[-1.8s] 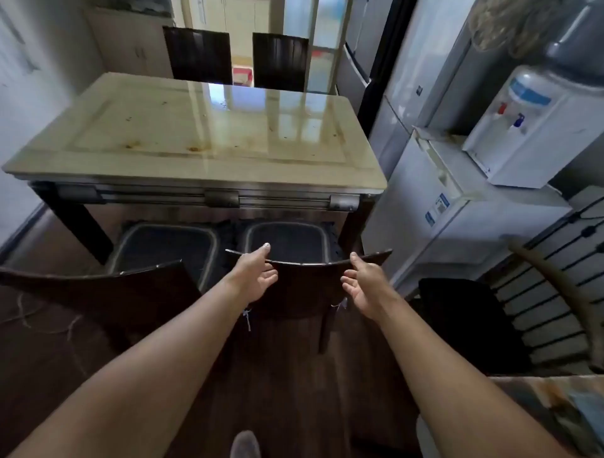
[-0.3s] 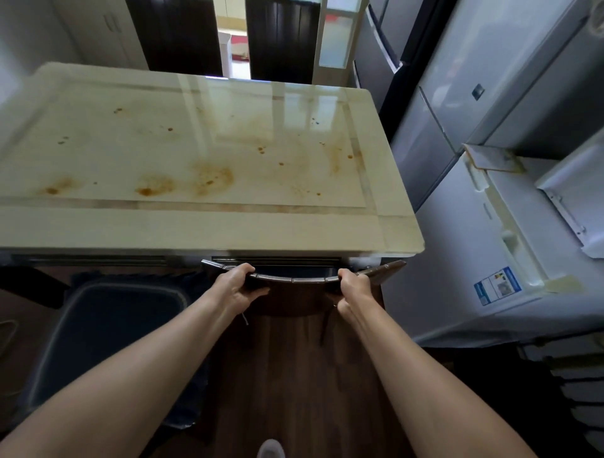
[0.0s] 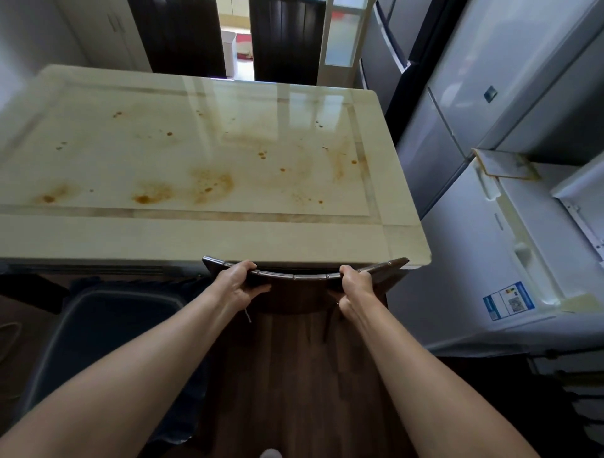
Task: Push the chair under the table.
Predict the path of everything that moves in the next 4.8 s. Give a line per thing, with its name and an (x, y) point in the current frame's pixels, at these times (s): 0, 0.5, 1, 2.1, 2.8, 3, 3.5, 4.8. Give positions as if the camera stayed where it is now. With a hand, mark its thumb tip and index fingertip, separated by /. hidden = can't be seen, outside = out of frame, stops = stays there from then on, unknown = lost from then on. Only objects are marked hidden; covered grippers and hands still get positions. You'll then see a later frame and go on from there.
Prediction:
dark wooden chair with blue cushion: (104, 340) (104, 340) (104, 340) (104, 340) (116, 397) (106, 391) (93, 347) (38, 284)
left hand: (257, 268)/(256, 268) (260, 256)/(258, 260) (215, 275)/(219, 279) outside outside outside outside outside
right hand: (336, 271)/(341, 272) (337, 258)/(339, 260) (296, 278)/(307, 285) outside outside outside (1, 373)/outside (53, 255)/(45, 255)

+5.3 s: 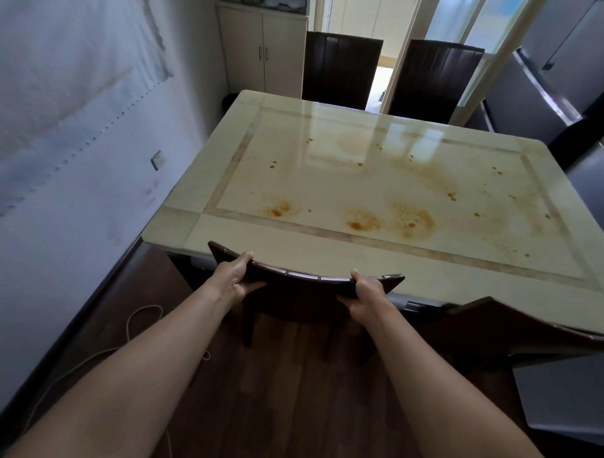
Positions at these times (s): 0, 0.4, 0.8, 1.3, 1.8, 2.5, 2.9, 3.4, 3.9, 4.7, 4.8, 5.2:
left hand: (257, 253)/(258, 260) (169, 269)/(185, 274) (27, 215)/(64, 222) outside/(32, 169) outside/(26, 114) (68, 36)/(86, 53) (140, 18)/(153, 33) (200, 0)/(209, 14) outside outside outside (346, 16)/(342, 13)
right hand: (348, 271)/(345, 276) (262, 274)/(262, 285) (140, 203)/(144, 221) (90, 147)/(81, 156) (78, 93)/(84, 112) (118, 48)/(121, 67) (175, 28)/(168, 34) (229, 12)/(226, 23) outside/(258, 5) outside/(333, 10) (335, 8)/(335, 22) (316, 42)/(315, 50)

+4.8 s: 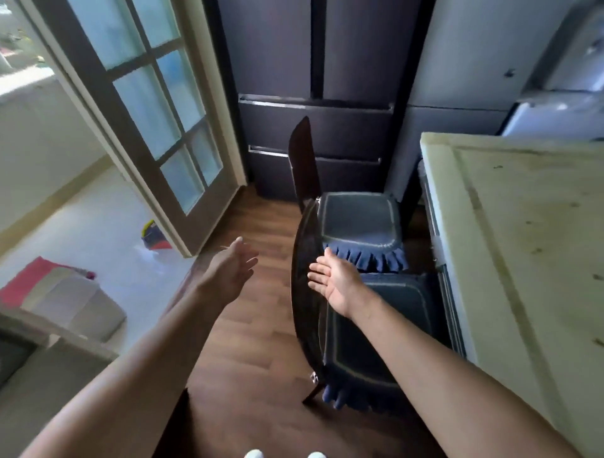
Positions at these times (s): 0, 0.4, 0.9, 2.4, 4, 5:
dark wooden chair with blue cushion: (340, 321) (340, 321) (328, 304) (411, 318) (432, 332) (432, 332)
left hand: (242, 238)/(256, 246) (294, 238)/(293, 243) (306, 259)/(311, 249) (439, 288)/(446, 270) (331, 225)/(332, 223) (271, 154)/(273, 160)
right hand: (324, 250)/(316, 261) (343, 314)/(334, 321) (310, 340)/(303, 338) (442, 369)/(434, 366) (390, 268)/(372, 270) (324, 182)/(315, 196)

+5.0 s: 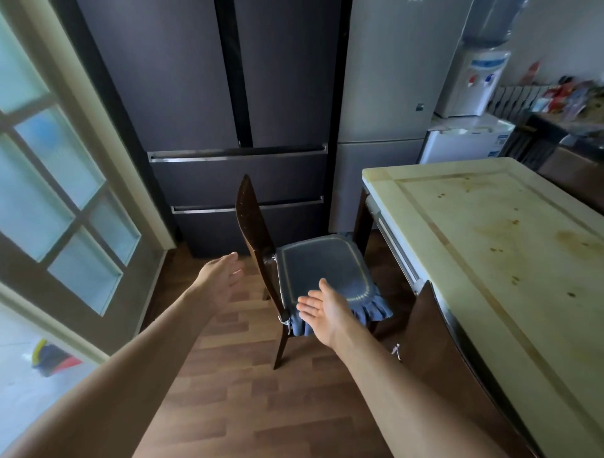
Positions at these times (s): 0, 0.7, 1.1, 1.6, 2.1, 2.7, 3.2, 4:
dark wooden chair with blue cushion: (288, 264) (288, 264) (280, 259) (288, 255) (322, 246) (351, 234) (363, 224) (373, 215)
left hand: (236, 254)/(237, 256) (233, 207)/(236, 211) (247, 210)/(249, 203) (266, 211)/(266, 196) (313, 207)/(314, 194) (355, 204)/(353, 192) (370, 199)/(366, 188) (376, 197)/(374, 189)
right hand: (319, 280)/(305, 295) (268, 253)/(263, 274) (259, 258)/(251, 258) (276, 252)/(272, 249) (326, 248)/(322, 245) (370, 242)/(364, 238) (383, 235)/(378, 232) (390, 234)/(386, 234)

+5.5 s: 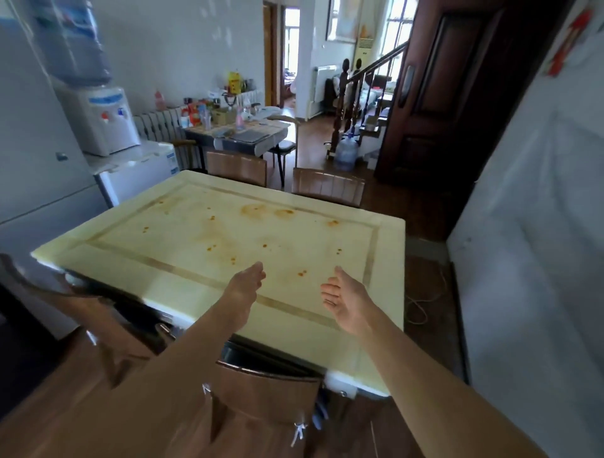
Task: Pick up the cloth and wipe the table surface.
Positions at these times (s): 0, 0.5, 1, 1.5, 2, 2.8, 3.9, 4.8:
left hand: (261, 264)/(266, 271) (403, 243)/(407, 251) (438, 229)/(431, 239) (435, 203)/(430, 210) (443, 190)/(449, 194) (467, 157)/(466, 162) (420, 119)/(424, 120) (353, 106)/(350, 111)
right hand: (335, 269)/(327, 282) (467, 248)/(449, 260) (493, 231)/(476, 243) (485, 203)/(472, 215) (480, 188)/(470, 198) (499, 158)/(490, 167) (442, 115)/(435, 122) (367, 102)/(362, 108)

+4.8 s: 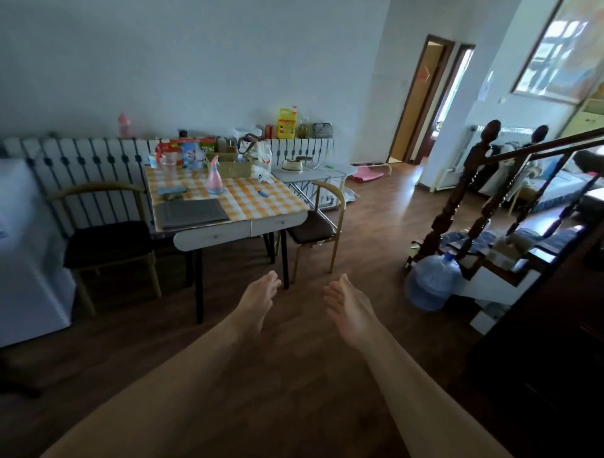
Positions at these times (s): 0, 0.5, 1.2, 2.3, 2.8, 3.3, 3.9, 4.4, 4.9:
brown cloth: (173, 196) (173, 196) (173, 196) (173, 196) (169, 196) (163, 189) (89, 177) (5, 216) outside
left hand: (275, 273)/(277, 277) (264, 218)/(264, 225) (238, 190)/(237, 197) (156, 177)/(163, 176) (159, 180)/(164, 180) (154, 178)/(159, 179) (87, 168)/(84, 164) outside/(0, 202) outside
right hand: (340, 277)/(328, 284) (311, 219)/(304, 229) (276, 187)/(271, 197) (185, 176)/(182, 181) (172, 190)/(174, 193) (166, 184)/(167, 183) (105, 171)/(106, 182) (21, 202)/outside outside

